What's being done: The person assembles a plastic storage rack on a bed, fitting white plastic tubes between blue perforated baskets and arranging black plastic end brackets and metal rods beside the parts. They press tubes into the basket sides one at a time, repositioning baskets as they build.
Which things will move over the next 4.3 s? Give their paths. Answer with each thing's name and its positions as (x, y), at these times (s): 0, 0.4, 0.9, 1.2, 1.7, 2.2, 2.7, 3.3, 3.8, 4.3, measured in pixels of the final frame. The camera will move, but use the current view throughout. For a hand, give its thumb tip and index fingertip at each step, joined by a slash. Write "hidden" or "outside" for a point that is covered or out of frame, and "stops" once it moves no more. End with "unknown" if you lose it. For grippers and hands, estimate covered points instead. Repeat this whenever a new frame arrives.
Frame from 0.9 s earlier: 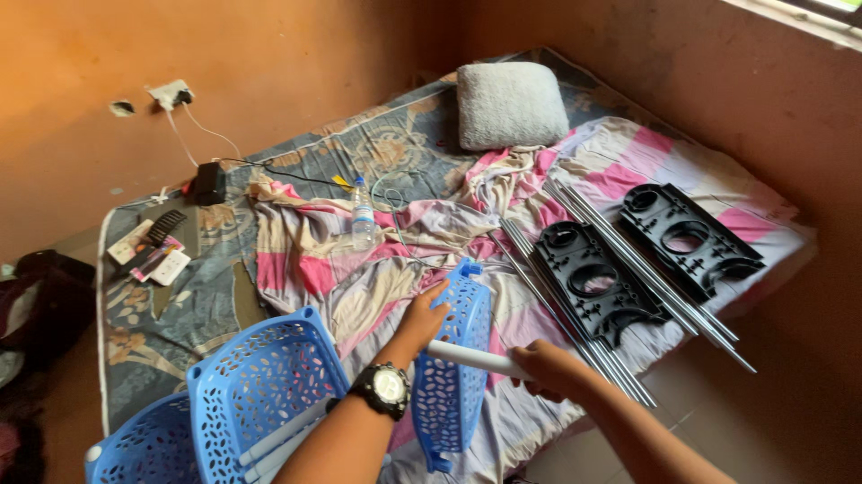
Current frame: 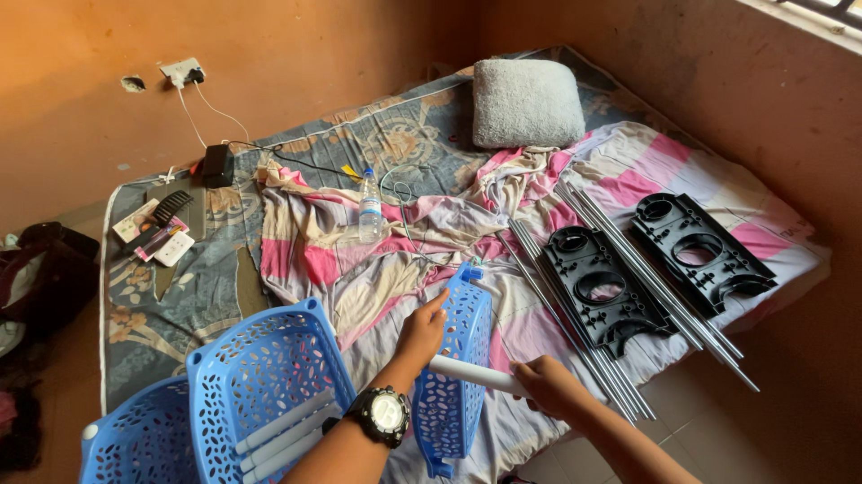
blue perforated basket: (454, 374) (468, 374) (463, 372) (450, 375) (439, 318) (146, 292) outside outside outside outside
white plastic tube: (485, 376) (503, 376) (495, 377) (474, 397) (473, 420) (292, 409) outside outside outside outside
white plastic tube: (291, 453) (291, 453) (291, 453) (291, 453) (291, 453) (291, 453) (291, 453) (318, 437) (301, 430) (425, 387)
left hand: (444, 311)/(448, 287) (473, 309)/(477, 287) (467, 311)/(472, 287) (449, 336)/(445, 324) (417, 339)/(425, 336) (144, 374)/(161, 364) outside outside outside outside
right hand: (515, 365)/(518, 397) (534, 379)/(547, 388) (525, 370)/(530, 388) (504, 390)/(508, 415) (531, 412)/(523, 414) (375, 380)/(365, 367) (317, 459)/(318, 445) (307, 450)/(297, 431) (309, 434)/(304, 414) (447, 381)/(457, 369)

